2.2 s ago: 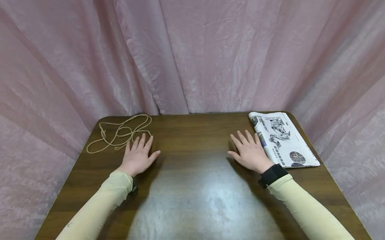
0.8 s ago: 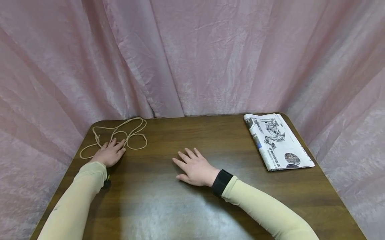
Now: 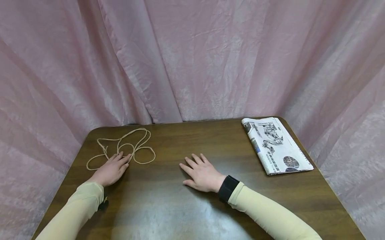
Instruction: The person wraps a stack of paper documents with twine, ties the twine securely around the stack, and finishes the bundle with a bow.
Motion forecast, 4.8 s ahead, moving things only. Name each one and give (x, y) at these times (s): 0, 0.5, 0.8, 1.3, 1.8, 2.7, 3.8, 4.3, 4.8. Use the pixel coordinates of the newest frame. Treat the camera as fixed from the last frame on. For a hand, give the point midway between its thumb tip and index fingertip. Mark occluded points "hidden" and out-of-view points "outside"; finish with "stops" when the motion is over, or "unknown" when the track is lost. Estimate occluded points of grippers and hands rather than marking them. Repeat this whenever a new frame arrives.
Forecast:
beige twine: (123, 144) (136, 149) (147, 154) (152, 155) (161, 159) (179, 155) (167, 163) (167, 172) (177, 173)
left hand: (129, 160) (140, 166) (150, 171) (143, 162) (136, 164) (127, 170) (99, 151) (73, 153) unknown

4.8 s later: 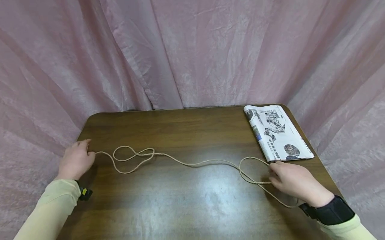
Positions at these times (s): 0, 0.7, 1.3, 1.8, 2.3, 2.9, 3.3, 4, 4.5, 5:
beige twine: (177, 161) (173, 161) (163, 163) (168, 167) (173, 167) (176, 168) (178, 173) (181, 172) (181, 163) (181, 162)
right hand: (268, 176) (235, 168) (254, 167) (255, 165) (255, 172) (254, 170) (254, 169) (255, 168) (269, 159) (278, 156)

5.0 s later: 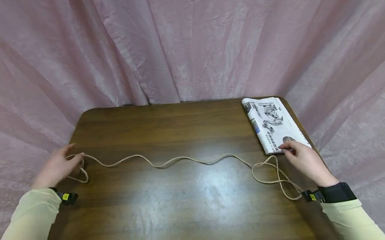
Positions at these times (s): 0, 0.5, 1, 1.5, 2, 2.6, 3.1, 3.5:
beige twine: (181, 158) (181, 157) (182, 164) (174, 160) (172, 159) (178, 165) stops
stack of folded newspapers: (276, 124) (276, 124) (276, 124) (276, 124) (276, 124) (276, 124) (275, 125) (268, 124)
right hand: (277, 149) (259, 166) (268, 161) (273, 159) (274, 157) (294, 132) (287, 131) (279, 133)

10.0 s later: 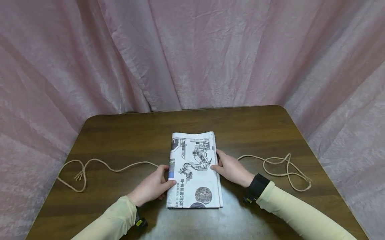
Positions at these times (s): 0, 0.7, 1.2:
left hand: (171, 175) (167, 177) (175, 188)
right hand: (211, 157) (223, 173) (207, 190)

